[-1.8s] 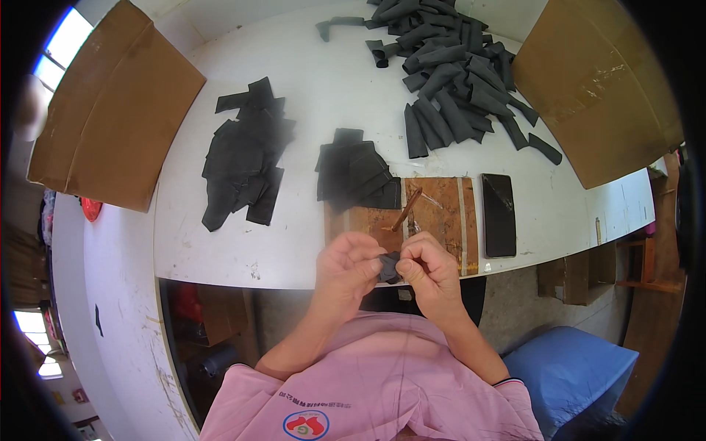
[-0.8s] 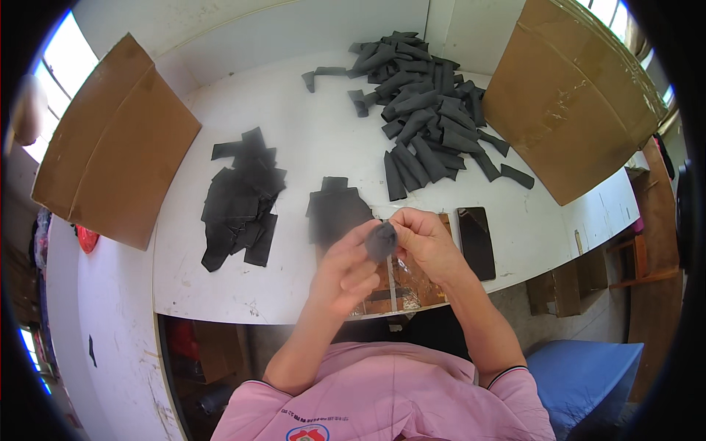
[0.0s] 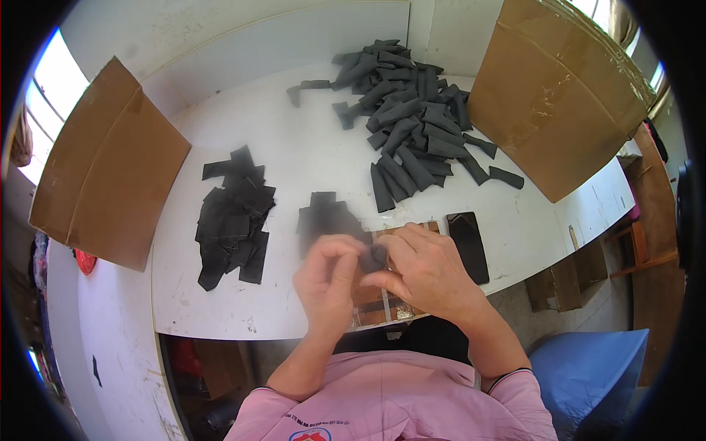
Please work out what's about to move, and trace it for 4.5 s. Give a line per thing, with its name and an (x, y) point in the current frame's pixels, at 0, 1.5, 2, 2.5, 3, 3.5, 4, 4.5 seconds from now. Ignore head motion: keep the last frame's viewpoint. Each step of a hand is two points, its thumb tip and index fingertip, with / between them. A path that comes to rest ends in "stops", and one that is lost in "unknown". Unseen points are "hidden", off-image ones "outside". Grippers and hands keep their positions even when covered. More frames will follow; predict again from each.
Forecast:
dark gray fabric sleeve: (373, 258) (364, 264) (374, 260) (383, 265) (376, 258) (355, 256) (367, 263) (465, 107)
left hand: (355, 254)/(361, 253) (369, 265)/(372, 250) (388, 269)/(388, 256) (386, 261)/(388, 250) (342, 248)/(355, 237) (324, 249)/(330, 245) (352, 258)/(351, 251) (321, 254)/(320, 234)
right hand: (368, 283)/(384, 242) (383, 272)/(382, 266) (381, 270)/(385, 263) (380, 270)/(383, 259) (386, 267)/(384, 254) (378, 269)/(388, 264) (374, 277)/(390, 274) (430, 155)/(418, 173)

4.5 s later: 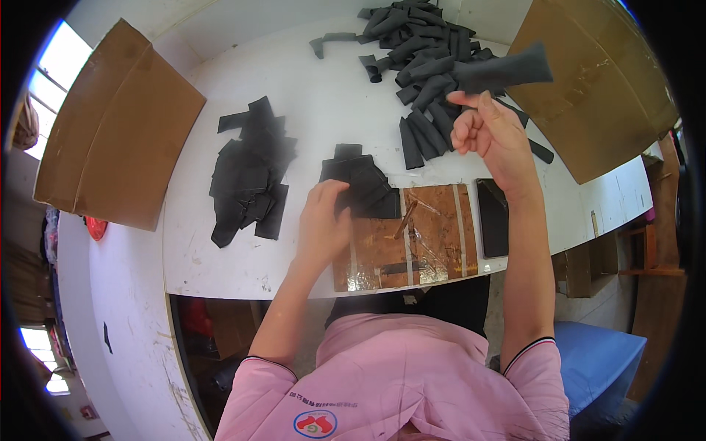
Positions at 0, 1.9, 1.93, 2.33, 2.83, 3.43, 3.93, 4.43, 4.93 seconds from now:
dark gray fabric sleeve: (503, 71) (508, 113) stops
dark gray fabric sleeve: hidden (406, 258) (410, 257) (415, 279) (408, 243) (410, 206) (383, 191) (411, 220) (401, 225)
left hand: (342, 211)/(342, 190) (401, 256)/(403, 243) (400, 252)/(403, 241) (406, 271)/(410, 247) (398, 257)/(397, 246) (383, 203)/(400, 169) (352, 175)/(371, 155) (401, 231)/(396, 191) (383, 225)/(394, 197)
right hand: (468, 114)/(453, 132) (421, 260)/(416, 261) (424, 256)/(417, 259) (424, 258)/(422, 268) (411, 260)/(417, 258) (428, 191)/(431, 208) (399, 176)/(403, 200) (409, 199)/(406, 217) (407, 202)/(406, 220)

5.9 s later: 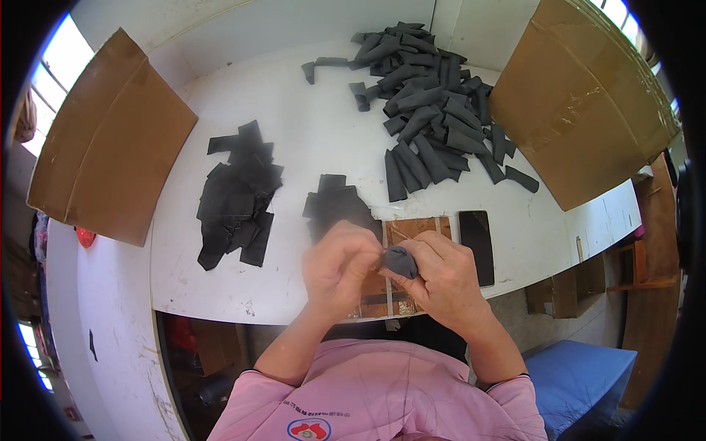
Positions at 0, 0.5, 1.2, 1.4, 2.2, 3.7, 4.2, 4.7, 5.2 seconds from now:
dark gray fabric sleeve: (399, 261) (401, 263) (398, 263) (386, 258) (389, 258) (385, 258) (374, 262) (464, 50) (450, 89)
left hand: (375, 251)/(376, 248) (383, 252)/(381, 251) (378, 260)/(381, 249) (374, 254)/(370, 249) (401, 266)/(397, 258) (384, 255)/(391, 240) (362, 249)/(365, 243) (317, 245)/(321, 227) (325, 237)/(321, 237)
right hand: (391, 271)/(404, 252) (388, 278)/(403, 257) (396, 271)/(403, 258) (396, 267)/(400, 259) (391, 271)/(388, 260) (388, 267)/(392, 252) (385, 278)/(398, 276) (424, 190)/(419, 221) (399, 281)/(401, 296)

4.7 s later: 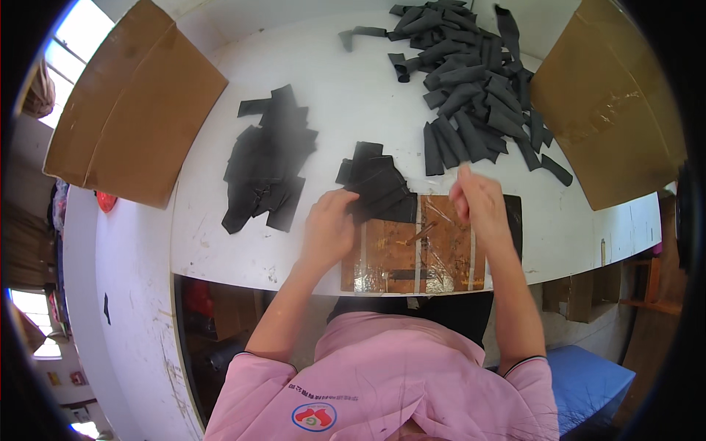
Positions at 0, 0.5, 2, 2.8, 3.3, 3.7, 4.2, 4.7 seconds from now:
dark gray fabric sleeve: (507, 31) (492, 67) stops
dark gray fabric sleeve: (375, 187) (367, 180) (415, 270) (414, 270) (409, 265) (391, 270) (405, 261) (405, 267)
left hand: (347, 215)/(352, 196) (355, 207)/(351, 206) (412, 301)/(412, 291) (409, 298)/(410, 289) (408, 296)/(408, 293) (405, 293)/(399, 291) (393, 274)/(388, 261) (407, 281)/(404, 281)
right hand: (463, 167)/(454, 199) (428, 259)/(428, 274) (427, 274)/(421, 274) (425, 274)/(419, 273) (422, 278)/(412, 275) (409, 295)/(411, 287) (414, 278)/(413, 271) (417, 278)/(420, 261)

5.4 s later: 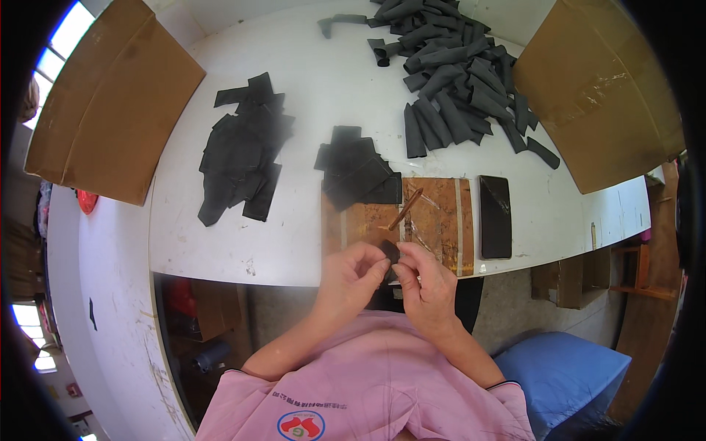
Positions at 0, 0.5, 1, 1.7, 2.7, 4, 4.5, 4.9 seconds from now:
dark gray fabric sleeve: (389, 255) (385, 263) (377, 239) (383, 236) (389, 258) (389, 194) (390, 193) (409, 205)
left hand: (384, 264)/(382, 263) (386, 272)/(382, 275) (379, 270)/(376, 266) (382, 268)/(377, 245) (375, 266)/(382, 249) (364, 194)/(381, 170) (393, 213)/(390, 206) (423, 219)/(421, 208)
right hand: (401, 269)/(404, 246) (397, 270)/(401, 250) (390, 275)/(390, 260) (393, 260)/(391, 251) (399, 269)/(403, 272) (404, 187)/(405, 205) (410, 205)/(427, 195) (405, 225)/(408, 221)

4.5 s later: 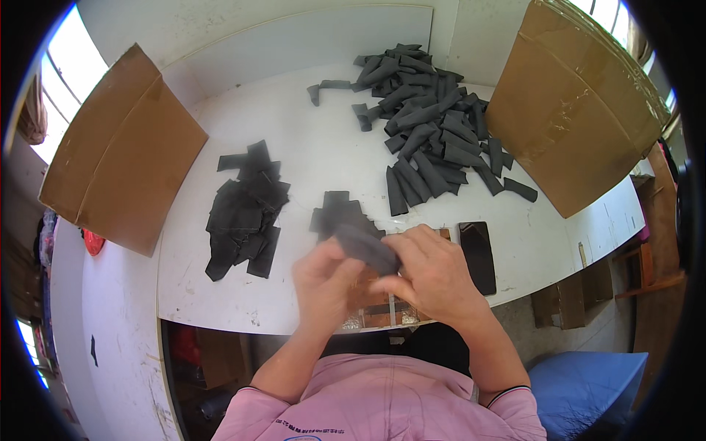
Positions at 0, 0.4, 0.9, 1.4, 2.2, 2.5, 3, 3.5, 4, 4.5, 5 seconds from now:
dark gray fabric sleeve: (368, 250) (388, 259) (396, 260) (396, 261) (368, 255) (367, 261) (450, 130) hidden hidden hidden hidden
dark gray fabric sleeve: hidden hidden hidden hidden hidden hidden (345, 231) (348, 236) (360, 287) (376, 295) (383, 291)
left hand: (371, 266)/(369, 260) (399, 269)/(396, 260) (395, 262)/(396, 253) (392, 260)/(394, 247) (347, 244)/(355, 241) (343, 247)/(347, 249) (321, 251)/(316, 229) (322, 262)/(328, 255) (370, 310)/(366, 309) (373, 306)/(369, 289) (376, 305)/(375, 293)
right hand: (385, 259)/(401, 249) (388, 275)/(390, 272) (384, 276)/(390, 267) (387, 275)/(390, 269) (385, 274)/(394, 266) (376, 275)/(386, 274) (433, 176)/(417, 197) (414, 292)/(403, 309) (372, 312)/(380, 298) (390, 304)/(390, 299) (395, 293)/(392, 302)

